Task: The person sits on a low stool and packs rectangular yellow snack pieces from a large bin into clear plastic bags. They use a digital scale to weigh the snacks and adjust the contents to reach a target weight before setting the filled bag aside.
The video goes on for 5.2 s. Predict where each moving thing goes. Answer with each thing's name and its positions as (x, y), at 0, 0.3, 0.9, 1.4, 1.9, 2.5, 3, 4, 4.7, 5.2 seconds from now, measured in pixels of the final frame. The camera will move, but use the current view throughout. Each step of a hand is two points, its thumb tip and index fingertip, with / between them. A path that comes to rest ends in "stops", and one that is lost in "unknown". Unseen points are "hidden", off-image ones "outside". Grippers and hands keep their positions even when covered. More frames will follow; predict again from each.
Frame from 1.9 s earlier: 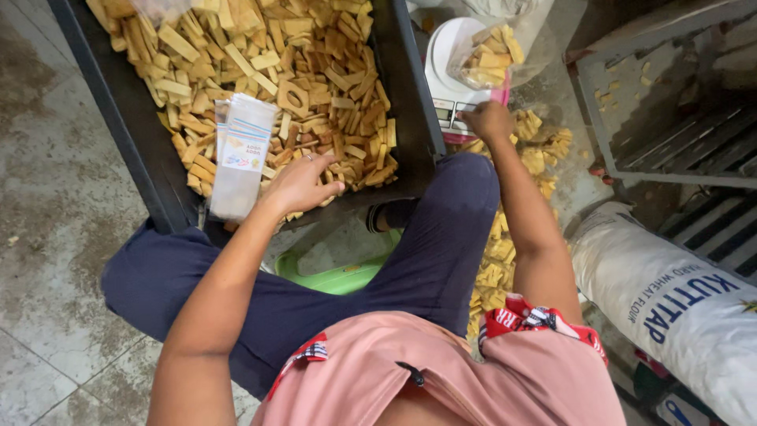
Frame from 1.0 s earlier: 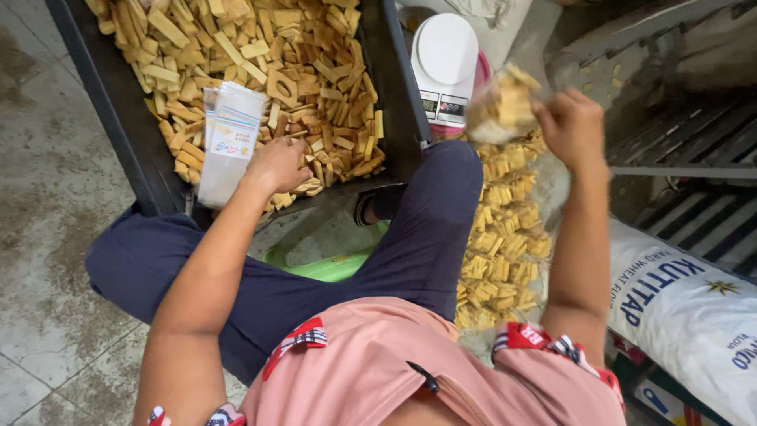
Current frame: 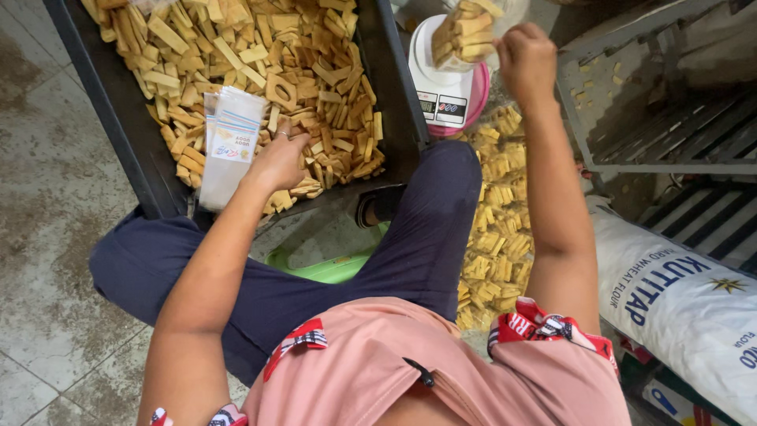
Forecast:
clear bag of yellow snacks: (465, 35) (479, 59) (464, 40) stops
small bunch of snack sticks: hidden hidden hidden hidden hidden hidden (319, 143) (298, 153) (307, 130) (306, 144)
left hand: (293, 169)/(306, 137) (297, 174)/(306, 138) (304, 174)/(308, 138) (303, 181)/(305, 140) (304, 182)/(305, 141) (311, 173)/(308, 142) (310, 116)/(328, 117) (310, 127)/(313, 123) (295, 107)/(311, 95) (306, 119)/(312, 118)
right hand: (497, 47)/(504, 49) (509, 52)/(516, 60) (491, 66)/(497, 55) (511, 51)/(516, 48) (488, 30)/(486, 11) (501, 22)/(505, 19) (420, 51)/(426, 29) (489, 60)/(490, 48) (436, 79)/(438, 58) (518, 30)/(520, 20)

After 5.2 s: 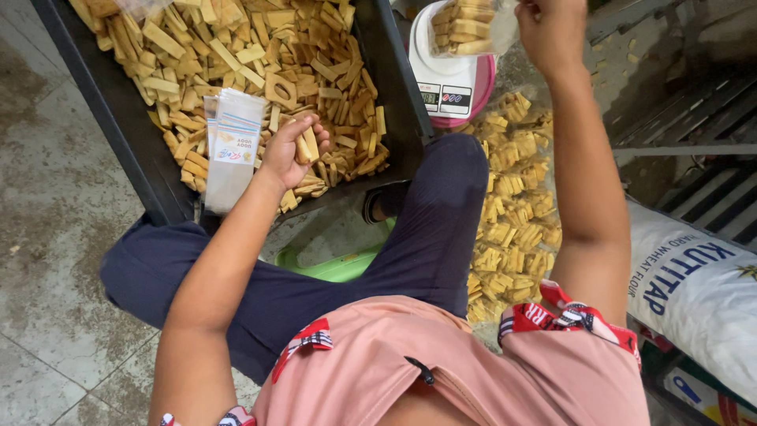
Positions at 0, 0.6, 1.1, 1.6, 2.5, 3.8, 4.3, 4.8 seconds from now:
clear bag of yellow snacks: (464, 27) (464, 27) (464, 27) (464, 27) hidden (464, 328) stops
small bunch of snack sticks: (307, 144) (310, 148) (319, 138) (331, 150) (279, 152) (201, 132) (269, 140) (256, 125)
left hand: (307, 120)/(313, 118) (314, 134)/(321, 118) (312, 118)/(325, 101) (332, 130)/(344, 109) (289, 134)/(288, 124) (212, 101)/(218, 99) (280, 119)/(280, 102) (266, 107)/(269, 93)
right hand: (520, 14)/(522, 4) (485, 34)/(485, 22) (471, 42)/(475, 38) (349, 127)/(356, 113) unknown

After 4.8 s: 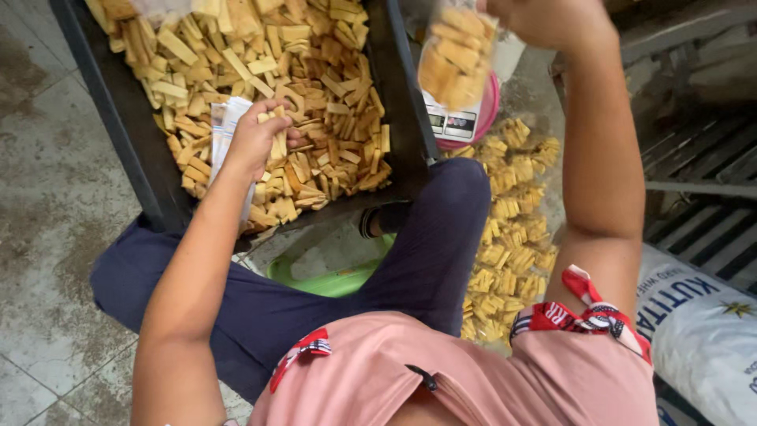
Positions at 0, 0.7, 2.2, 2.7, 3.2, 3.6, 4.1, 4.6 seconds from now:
clear bag of yellow snacks: (457, 57) (480, 43) (489, 34) (467, 45) (547, 108) (535, 281) (530, 275) (481, 281)
small bunch of snack sticks: (276, 135) (282, 135) (311, 128) (304, 132) (265, 116) (223, 99) hidden hidden
left hand: (286, 119)/(289, 105) (291, 118)/(293, 104) (295, 103)/(310, 96) (304, 112)/(311, 103) (279, 120)/(271, 104) (238, 103)/(227, 80) (189, 84)/(175, 60) (167, 61)/(156, 50)
right hand: (495, 7)/(503, 5) (510, 63)/(528, 36) (408, 89)/(413, 69) (487, 52)/(508, 35) (587, 121)/(598, 128) (554, 283)/(556, 291) (532, 269)/(540, 270) (499, 255)/(512, 256)

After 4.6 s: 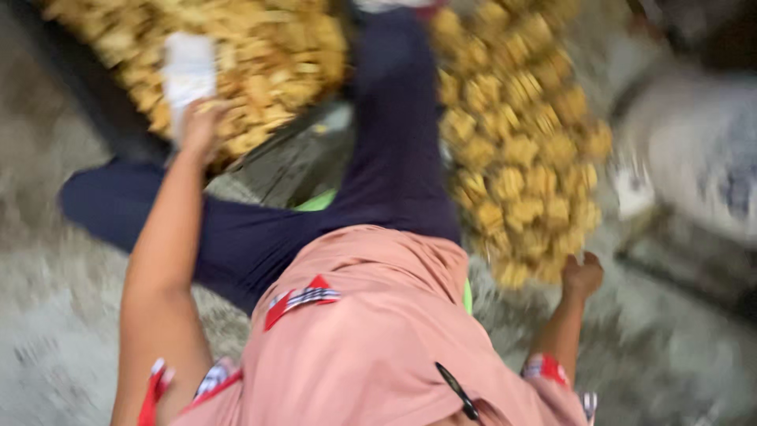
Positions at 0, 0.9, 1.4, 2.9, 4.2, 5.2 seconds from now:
clear plastic bag with label: hidden hidden hidden (272, 92) (299, 121) (312, 157)
left hand: (225, 105)/(219, 100) (293, 145)/(266, 127) (288, 128)/(257, 112) (240, 97)/(263, 89) (271, 108)/(269, 108) (283, 136)/(280, 128)
right hand: (569, 233)/(590, 233) (365, 84)/(368, 84) (390, 94)/(392, 91) (269, 85)/(273, 82) (285, 71)/(294, 69) (301, 119)/(290, 117)

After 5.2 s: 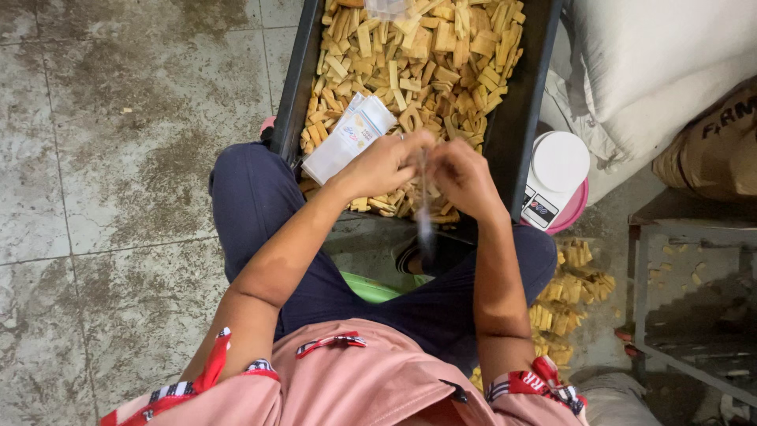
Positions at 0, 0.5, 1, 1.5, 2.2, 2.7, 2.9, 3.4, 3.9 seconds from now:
clear plastic bag with label: (425, 201) (420, 142) (409, 138) (414, 164) (475, 211) (479, 270) (498, 258) (478, 192) (483, 102)
left hand: (417, 167)/(419, 160) (400, 155)/(418, 127) (441, 198)/(451, 171) (453, 215)/(461, 181) (466, 201)/(475, 160) (465, 246)/(500, 189) (474, 238)/(502, 186) (467, 147)/(499, 113) (409, 82)/(411, 83)
right hand: (438, 167)/(433, 159) (440, 151)/(436, 151) (414, 170)/(412, 146) (405, 165)/(404, 145) (431, 199)/(432, 172) (466, 217)/(460, 212) (471, 214)/(466, 202) (468, 161)/(449, 142) (418, 178)/(433, 170)

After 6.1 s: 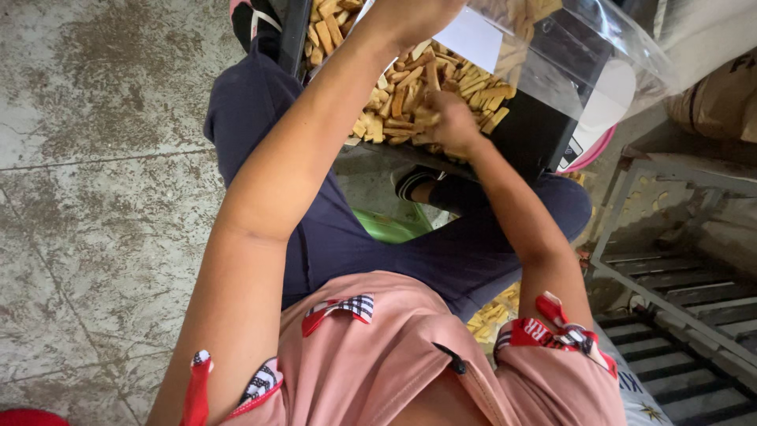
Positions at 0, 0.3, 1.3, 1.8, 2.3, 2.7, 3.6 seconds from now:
clear plastic bag with label: (550, 53) (548, 53) (562, 32) (557, 32) (561, 37) (585, 42) (591, 151)
handful of yellow snack pieces: hidden hidden hidden hidden (418, 97) (463, 117) (574, 153)
left hand: outside/(456, 17) outside/(455, 13) outside outside outside outside (552, 109)/(603, 34)
right hand: (427, 133)/(429, 106) (436, 122)/(432, 102) (422, 87)/(433, 62) (412, 105)/(421, 70) (416, 102)/(418, 83) (457, 114)/(454, 100) (548, 169)/(591, 99)

